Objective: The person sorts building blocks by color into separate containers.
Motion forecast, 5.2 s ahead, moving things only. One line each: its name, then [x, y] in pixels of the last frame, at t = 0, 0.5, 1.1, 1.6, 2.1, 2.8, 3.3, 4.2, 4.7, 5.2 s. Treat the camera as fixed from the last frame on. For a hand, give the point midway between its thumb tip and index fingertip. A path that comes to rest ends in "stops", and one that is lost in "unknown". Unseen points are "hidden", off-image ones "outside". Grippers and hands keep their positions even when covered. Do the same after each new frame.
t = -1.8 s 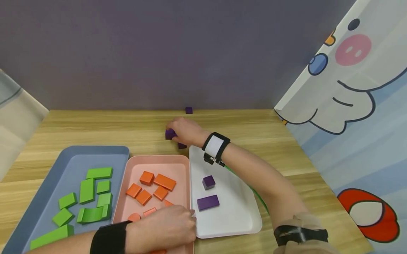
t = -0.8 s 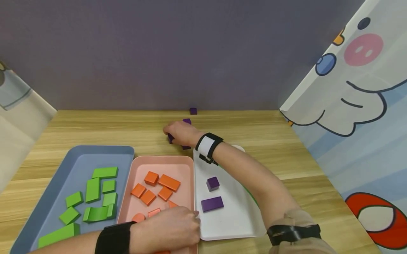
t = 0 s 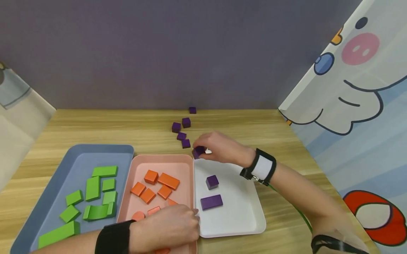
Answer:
purple cube: [198, 152] [230, 178] [230, 185] stops
purple cube: [186, 143] [186, 143] [186, 143] [186, 143] [186, 144] [182, 143] [191, 149] [214, 167] stops
right hand: [197, 155] [230, 181] [227, 177] [199, 144] [185, 146] [182, 147] [190, 155] [215, 172] [212, 163] [185, 137]

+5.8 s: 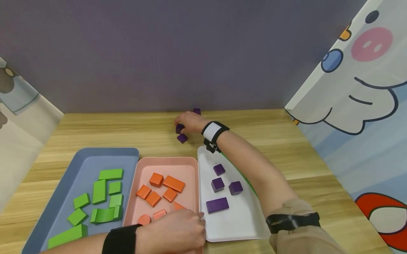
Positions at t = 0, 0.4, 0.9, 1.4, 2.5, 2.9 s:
purple cube: [180, 128] [180, 130] [186, 133] [225, 158] [237, 174] [237, 174]
right hand: [178, 129] [179, 130] [185, 138] [223, 164] [231, 164] [209, 148]

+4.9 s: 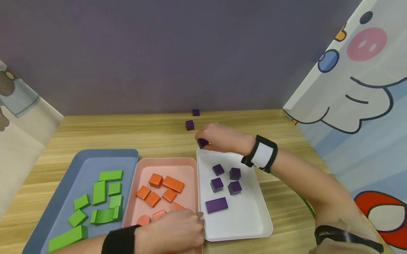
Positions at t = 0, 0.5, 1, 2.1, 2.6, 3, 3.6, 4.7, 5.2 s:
purple cube: [203, 143] [227, 155] [231, 162] stops
purple cube: [189, 125] [189, 125] [189, 125] [189, 125] [186, 127] [188, 126] [213, 142] [244, 208] [244, 209]
left hand: [200, 247] [202, 249] [203, 248] [201, 247] outside outside [198, 253] [202, 252] [203, 252]
right hand: [202, 148] [228, 160] [232, 167] [193, 128] [185, 128] [188, 129] [211, 146] [245, 213] [238, 195]

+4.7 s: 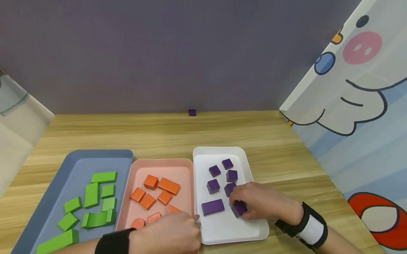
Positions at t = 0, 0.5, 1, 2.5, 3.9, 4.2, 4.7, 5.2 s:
purple cube: [192, 112] [192, 112] [192, 112] [194, 117] [203, 172] [203, 175] stops
left hand: [196, 253] [197, 253] outside outside [198, 249] [197, 248] [199, 248] [197, 245]
right hand: [240, 213] [233, 195] [212, 135] [194, 119] [201, 176] [202, 178] stops

